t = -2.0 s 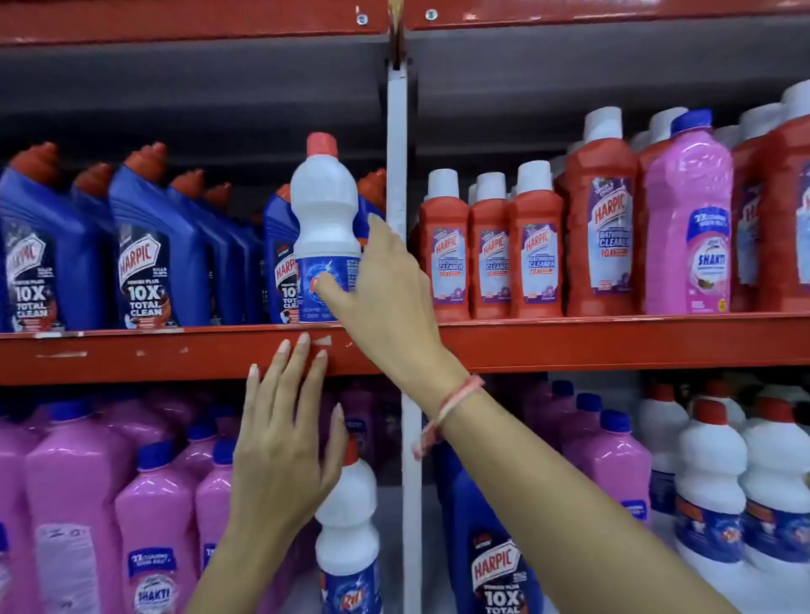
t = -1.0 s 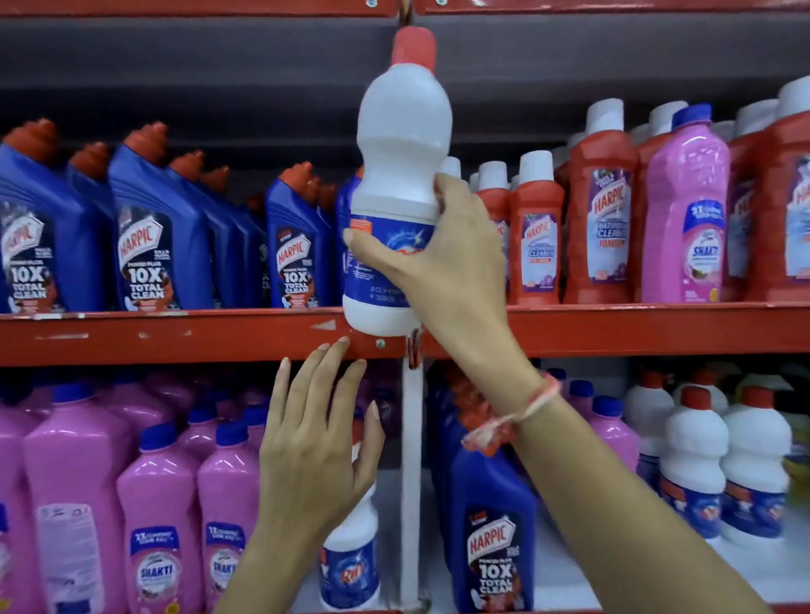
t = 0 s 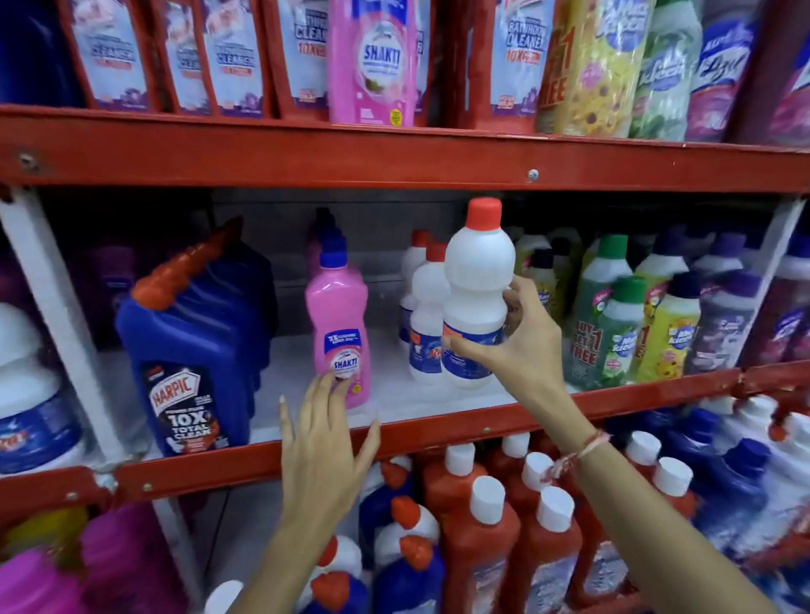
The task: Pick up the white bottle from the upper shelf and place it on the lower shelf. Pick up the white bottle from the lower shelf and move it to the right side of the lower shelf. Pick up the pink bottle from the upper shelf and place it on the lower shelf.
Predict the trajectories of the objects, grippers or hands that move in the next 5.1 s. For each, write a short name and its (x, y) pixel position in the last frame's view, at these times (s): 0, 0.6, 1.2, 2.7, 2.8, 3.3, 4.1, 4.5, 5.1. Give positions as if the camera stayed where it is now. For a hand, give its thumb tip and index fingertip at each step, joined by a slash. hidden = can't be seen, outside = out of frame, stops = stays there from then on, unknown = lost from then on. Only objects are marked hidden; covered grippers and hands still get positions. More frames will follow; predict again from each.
white bottle with red cap and blue label: (477, 292) (501, 328) (507, 335) stops
white bottle with red cap and blue label: (23, 392) (23, 392) (23, 392) (5, 371) outside (58, 352) (435, 329) (436, 335) (441, 336)
left hand: (372, 420)/(342, 391) (373, 430)/(352, 429) (351, 448)/(341, 426) outside outside outside/(9, 468) (339, 440)/(340, 434) (341, 442)/(343, 437) (304, 315)/(302, 284)
right hand: (447, 341)/(490, 281) (482, 364)/(515, 317) (478, 346)/(515, 315) outside/(31, 364) outside/(21, 361) outside/(80, 335) (414, 370)/(440, 324) (417, 371)/(442, 331) (460, 219)/(482, 183)

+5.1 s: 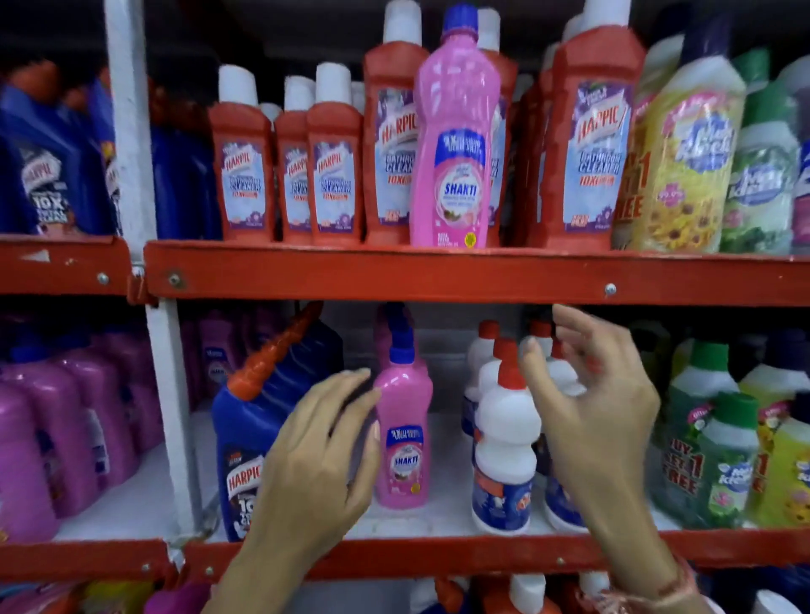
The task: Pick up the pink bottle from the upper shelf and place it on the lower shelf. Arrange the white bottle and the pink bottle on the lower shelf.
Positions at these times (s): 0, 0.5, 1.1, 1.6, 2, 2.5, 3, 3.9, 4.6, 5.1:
white bottle with red cap and blue label: (564, 449) (564, 449) (564, 449) (564, 449) (564, 449) (564, 449) (564, 449) (593, 446) stops
pink Shakti bottle with blue cap: (454, 133) (451, 140) (506, 114) (422, 399) (418, 439) (412, 447) stops
left hand: (374, 426)/(374, 391) (325, 338)/(321, 292) (317, 362)/(313, 305) (314, 362)/(306, 303) (312, 364)/(307, 306) (325, 378)/(322, 323) (523, 461)/(532, 438) (585, 454)/(579, 442) (482, 484)/(491, 471) (485, 461)/(494, 469)
right hand: (533, 342)/(557, 307) (407, 188)/(500, 132) (433, 169)/(530, 132) (376, 456)/(441, 398) (380, 479)/(440, 430) (379, 491)/(439, 437) (626, 463)/(613, 465) (674, 459)/(601, 452) (556, 455)/(522, 443) (555, 457)/(534, 450)

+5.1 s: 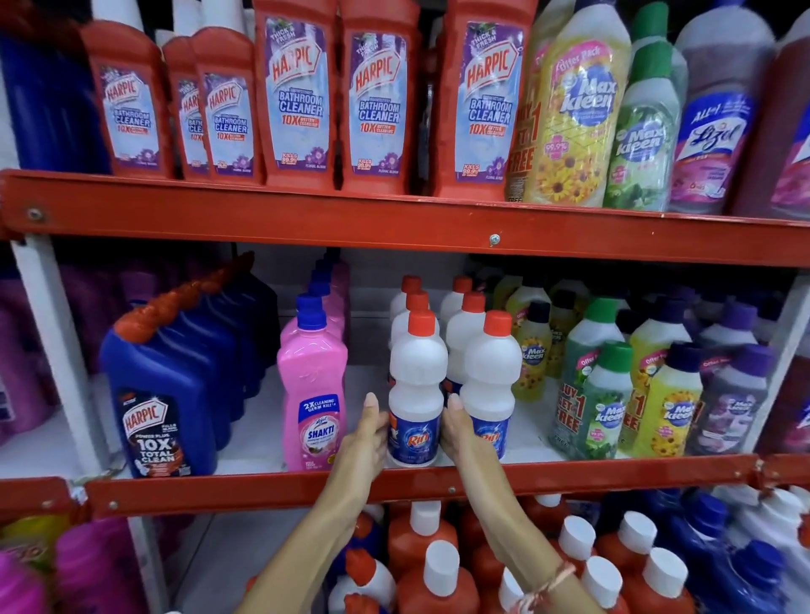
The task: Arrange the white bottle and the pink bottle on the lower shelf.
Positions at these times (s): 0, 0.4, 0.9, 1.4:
left hand: (378, 399)/(396, 409) (382, 401)/(405, 405) (265, 441)/(279, 422) (273, 437)/(285, 411)
right hand: (444, 395)/(433, 391) (440, 403)/(424, 401) (353, 403)/(347, 400) (340, 413)/(315, 439)

